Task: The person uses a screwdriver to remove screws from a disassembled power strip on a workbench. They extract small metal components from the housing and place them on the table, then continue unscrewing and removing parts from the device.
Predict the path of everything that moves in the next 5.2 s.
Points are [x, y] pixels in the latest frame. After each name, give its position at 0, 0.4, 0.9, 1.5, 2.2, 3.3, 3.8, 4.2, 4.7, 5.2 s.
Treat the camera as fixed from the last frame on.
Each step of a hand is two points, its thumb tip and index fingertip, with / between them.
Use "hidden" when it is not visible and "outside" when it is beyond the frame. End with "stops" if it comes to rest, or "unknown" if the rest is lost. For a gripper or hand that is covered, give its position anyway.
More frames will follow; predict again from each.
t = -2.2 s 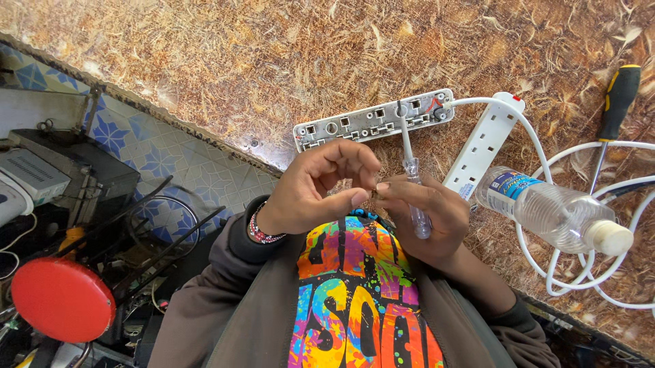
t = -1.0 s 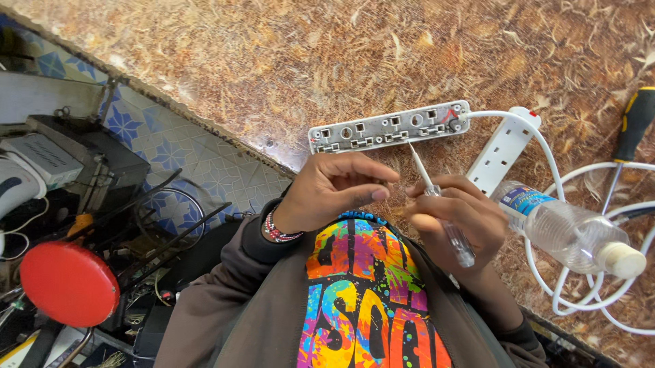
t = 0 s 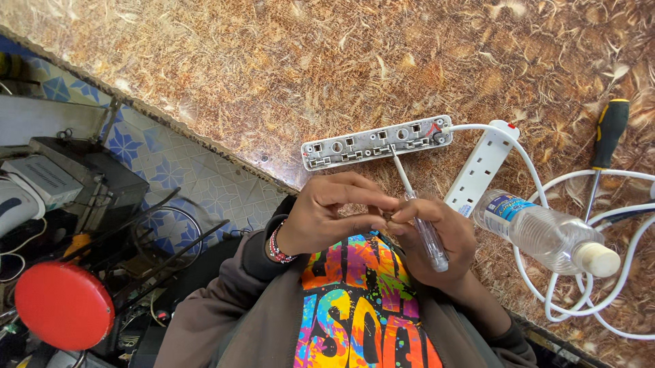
clear-handled tester screwdriver: [418, 210] [435, 223] [426, 263] [437, 255] [433, 252] [437, 258] [457, 243] [451, 236] [437, 250] [433, 232]
small brass contact piece: [387, 218] [376, 209] [376, 215] [377, 222] [380, 207] [386, 209] [386, 229] [384, 222] [382, 204] [373, 198]
left hand: [385, 225]/[392, 200] [370, 210]/[387, 197] [371, 217]/[391, 205] [372, 219]/[397, 212] [376, 207]/[398, 202] [378, 210]/[407, 202] [381, 228]/[400, 221] [379, 220]/[395, 213] [376, 207]/[396, 198] [368, 204]/[388, 194]
right hand: [392, 222]/[400, 220] [465, 285]/[430, 215] [401, 258]/[413, 246] [420, 253]/[408, 240] [418, 245]/[411, 234] [422, 250]/[421, 237] [444, 233]/[434, 230] [437, 227]/[426, 227] [424, 243]/[421, 227] [420, 223]/[416, 215]

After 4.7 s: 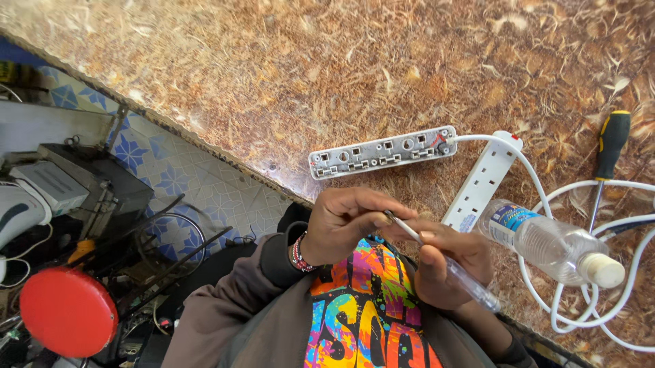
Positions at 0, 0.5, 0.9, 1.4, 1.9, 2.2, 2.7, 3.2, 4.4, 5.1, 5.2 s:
clear-handled tester screwdriver: [443, 261] [439, 243] [427, 255] [407, 258] [439, 225] [429, 248] [437, 251] [453, 261] [348, 184] [392, 201] [394, 202]
opened white power strip housing: [383, 153] [383, 153] [383, 153] [383, 153] [383, 153] [383, 153] [383, 153] [383, 153] [368, 152] stops
small brass contact piece: [389, 215] [380, 209] [379, 200] [378, 201] [377, 202] [376, 203] [382, 214] [391, 218] [325, 172] [371, 191] [364, 185]
left hand: [384, 218]/[403, 210] [376, 215]/[394, 205] [376, 210]/[390, 201] [377, 210]/[389, 196] [370, 204]/[384, 196] [370, 208]/[379, 195] [379, 222]/[384, 203] [385, 224]/[392, 210] [319, 184]/[304, 146] [318, 179]/[309, 151] [319, 178]/[310, 152]
right hand: [430, 254]/[427, 238] [426, 234]/[422, 226] [404, 237]/[413, 230] [380, 242]/[391, 236] [439, 223]/[424, 219] [407, 240]/[416, 228] [422, 246]/[423, 234] [423, 237]/[426, 231] [331, 174]/[330, 166] [375, 198]/[374, 187] [374, 197]/[371, 180]

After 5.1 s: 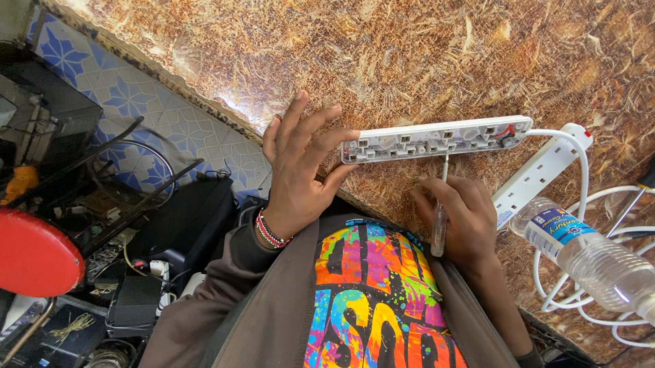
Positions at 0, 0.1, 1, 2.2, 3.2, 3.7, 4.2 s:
clear-handled tester screwdriver: [442, 199] [455, 210] [403, 203] [391, 205] [398, 214] [410, 196] [400, 201]
right hand: [418, 190]/[423, 180] [427, 197]/[429, 178] [378, 189]/[386, 169] [379, 173]/[384, 179] [378, 194]/[386, 186] [396, 172]/[397, 172] [384, 171]/[392, 181]

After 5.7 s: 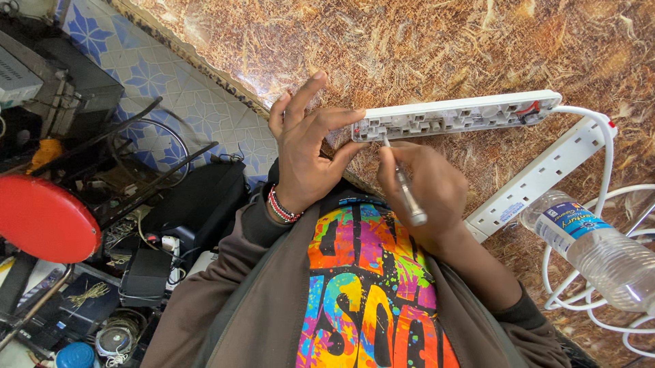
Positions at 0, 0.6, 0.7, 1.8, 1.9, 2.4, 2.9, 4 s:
clear-handled tester screwdriver: [401, 179] [390, 182] [414, 175] [415, 175] [393, 184] [405, 179] [422, 178] [402, 180]
right hand: [384, 152]/[396, 157] [375, 151]/[386, 162] [393, 143]/[400, 155] [395, 150]/[397, 161] [376, 162]/[383, 168] [383, 157]/[391, 167] [397, 158]/[403, 155] [384, 154]/[390, 156]

